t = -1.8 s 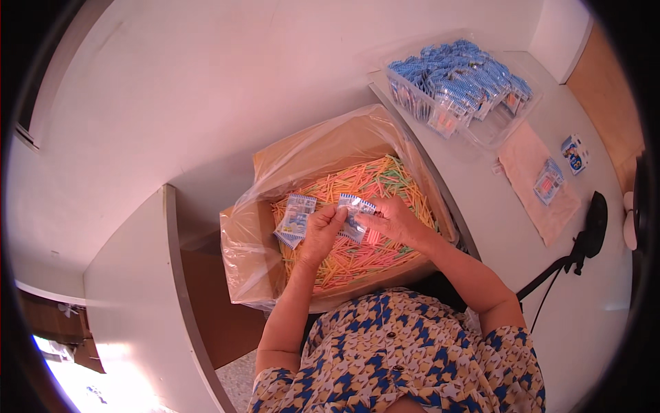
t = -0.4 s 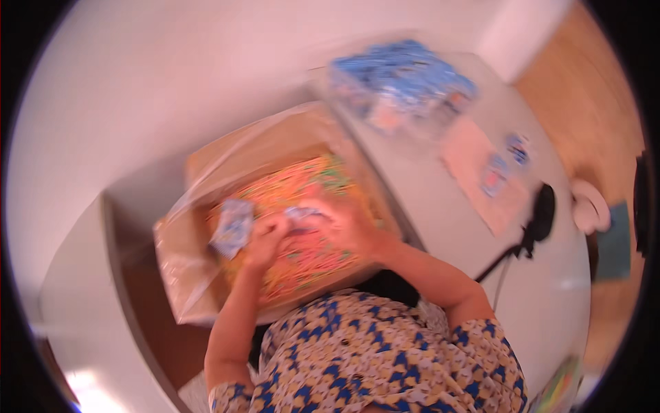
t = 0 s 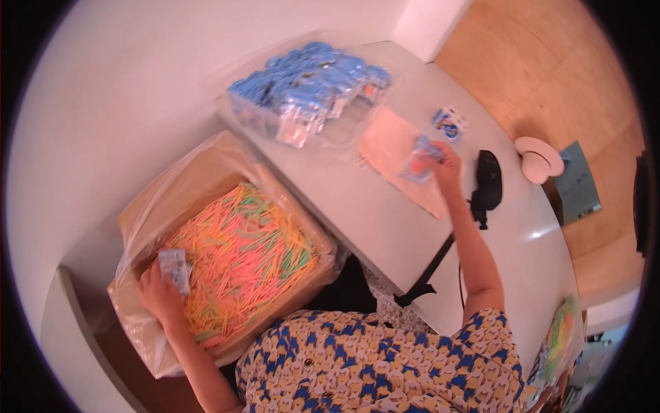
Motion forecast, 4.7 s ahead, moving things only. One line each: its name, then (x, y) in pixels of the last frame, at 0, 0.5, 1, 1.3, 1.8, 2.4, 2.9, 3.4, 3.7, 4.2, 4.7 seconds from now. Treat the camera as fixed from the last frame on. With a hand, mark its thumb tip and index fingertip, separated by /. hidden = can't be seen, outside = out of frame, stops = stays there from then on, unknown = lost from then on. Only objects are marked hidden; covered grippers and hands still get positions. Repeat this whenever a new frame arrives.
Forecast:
bunch of mostly pink sticks: hidden hidden hidden (248, 261) (227, 247) (229, 249) (215, 248) (228, 250) (234, 248) (229, 254) (229, 250)
left hand: (166, 273)/(158, 264) (179, 272)/(166, 263) (180, 268)/(170, 264) (181, 262)/(167, 257) (228, 243)/(239, 236) (220, 236)/(238, 232) (212, 234)/(225, 241) (228, 236)/(241, 243) (235, 237)/(250, 237) (244, 248)/(244, 235) (245, 248)/(244, 233)
right hand: (421, 160)/(423, 147) (322, 230)/(319, 226) (254, 266)/(259, 262) (254, 260)/(257, 258) (233, 256)/(244, 259) (229, 243)/(237, 240) (262, 259)/(264, 251) (262, 247)/(269, 248) (244, 242)/(248, 235) (255, 269)/(211, 242) (241, 268)/(213, 235)

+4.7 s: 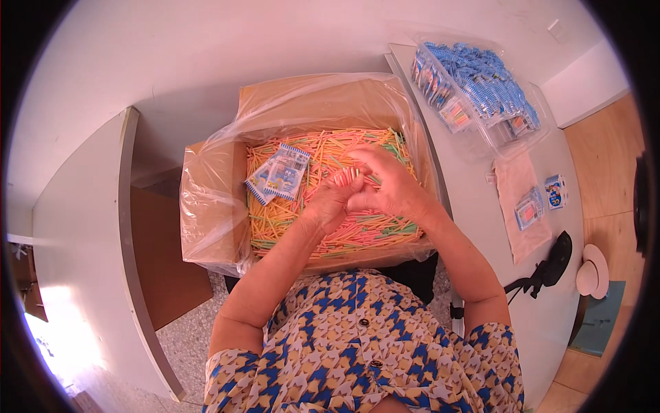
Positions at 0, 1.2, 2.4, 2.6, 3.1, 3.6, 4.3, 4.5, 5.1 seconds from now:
bunch of mostly pink sticks: (348, 181) (343, 186) (320, 170) (346, 183) (299, 162) (303, 186) (287, 200) (313, 197) (328, 192)
left hand: (362, 187)/(366, 173) (350, 180)/(357, 175) (334, 162)/(340, 161) (364, 187)/(361, 174) (312, 149)/(318, 150) (315, 172)/(327, 182) (301, 188)/(310, 201) (320, 185)/(330, 192) (360, 213)/(355, 192)
right hand: (353, 203)/(347, 158) (346, 211)/(335, 172) (369, 189)/(371, 188) (343, 178)/(357, 178) (339, 201)/(349, 200) (324, 197)/(331, 197) (342, 213)/(346, 213) (334, 206)/(339, 206) (327, 198)/(338, 196)

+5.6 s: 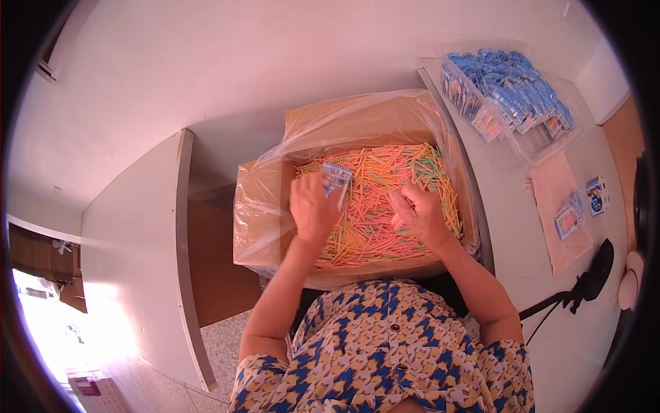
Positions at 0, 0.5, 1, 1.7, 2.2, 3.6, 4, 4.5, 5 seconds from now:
blue and clear plastic packet: (333, 182) (329, 181) (366, 195) (391, 194) (394, 200) (566, 217) stops
bunch of mostly pink sticks: (401, 210) (395, 217) (394, 213) (431, 214) (402, 191) hidden hidden hidden hidden
bunch of mostly green sticks: hidden hidden hidden hidden hidden hidden hidden (418, 172) (408, 192)
left hand: (343, 193)/(327, 175) (320, 186)/(316, 180) (351, 197)/(357, 197) (380, 201)/(382, 196) (385, 204)/(388, 200) (322, 194)/(310, 173) (324, 192)/(315, 169) (326, 192)/(317, 169) (363, 185)/(355, 169)
right hand: (393, 199)/(404, 207) (385, 205)/(399, 210) (379, 201)/(388, 201) (412, 204)/(425, 216) (391, 177)/(405, 180) (437, 202)/(440, 197) (418, 189)/(421, 185) (420, 182)/(422, 179) (400, 194)/(404, 206)

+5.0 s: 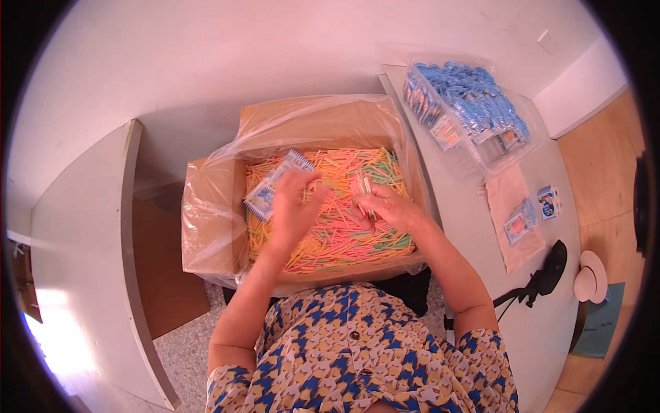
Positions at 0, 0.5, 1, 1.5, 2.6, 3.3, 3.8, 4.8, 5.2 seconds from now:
blue and clear plastic packet: (292, 169) (292, 169) (292, 169) (292, 169) (292, 169) (292, 169) (292, 169) (342, 204) (351, 208)
bunch of mostly green sticks: (367, 196) (352, 225) (355, 230) (359, 223) (341, 199) (346, 209) (363, 214) (371, 206) (375, 202)
left hand: (320, 188)/(312, 171) (361, 228)/(369, 215) (364, 242)/(373, 232) (367, 240)/(373, 233) (355, 201)/(365, 204) (358, 222)/(358, 217) (337, 214)/(329, 197) (334, 198)/(336, 201) (345, 212)/(349, 204)
right hand: (359, 198)/(362, 210) (355, 237)/(358, 231) (368, 240)/(365, 235) (370, 231)/(360, 214) (351, 201)/(352, 184) (331, 206)/(348, 196) (356, 200)/(367, 207) (359, 243)/(370, 243) (365, 180)/(370, 191)

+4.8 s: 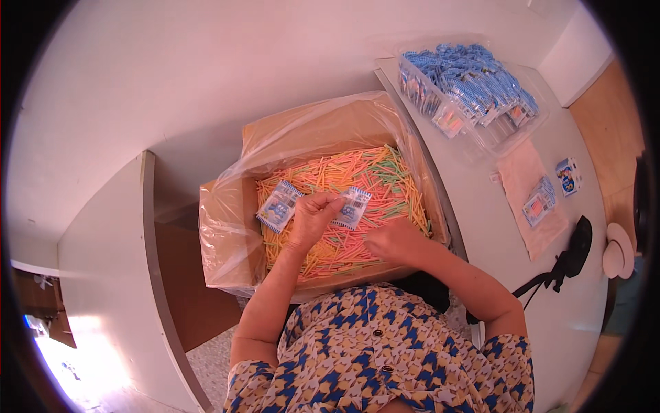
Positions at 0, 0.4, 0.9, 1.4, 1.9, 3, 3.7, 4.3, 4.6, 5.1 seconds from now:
blue and clear plastic packet: (350, 208) (359, 211) (362, 213) (368, 198) (535, 199) stops
bunch of mostly yellow sticks: hidden hidden hidden hidden hidden hidden (344, 172) (345, 150) (362, 156) (368, 184)
left hand: (341, 202)/(345, 205) (353, 215)/(356, 207) (354, 217)/(358, 211) (349, 204)/(351, 208) (268, 203)/(262, 186) (286, 201)/(278, 188) (278, 195)/(276, 189) (273, 192)/(271, 188) stops
right hand: (372, 243)/(384, 243) (365, 183)/(374, 192) (365, 182)/(377, 191) (358, 197)/(365, 183) (540, 202)/(542, 192) (345, 180)/(345, 175) (346, 176)/(347, 172) (347, 154)/(356, 151) (361, 160)/(368, 164) (366, 188)/(373, 185)

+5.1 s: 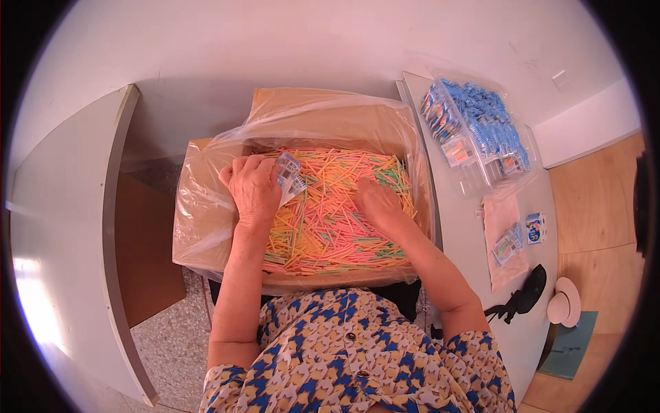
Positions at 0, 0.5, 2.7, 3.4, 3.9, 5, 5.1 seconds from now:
blue and clear plastic packet: (288, 178) (288, 178) (296, 168) (339, 184) (360, 193) (363, 187) (363, 187)
bunch of mostly yellow sticks: (364, 188) (373, 180) (382, 197) (393, 191) (389, 178) (389, 176) (381, 169)
left hand: (272, 170)/(272, 163) (269, 168)/(268, 164) (283, 160)/(281, 158) (331, 181)/(334, 183) (349, 195)/(354, 190) (354, 189)/(359, 187) (353, 188)/(359, 186)
right hand: (362, 192)/(368, 190) (367, 174)/(367, 181) (369, 178)/(373, 198) (378, 171)/(377, 192) (374, 155)/(379, 176) (363, 171)/(373, 177) (364, 172)/(374, 176)

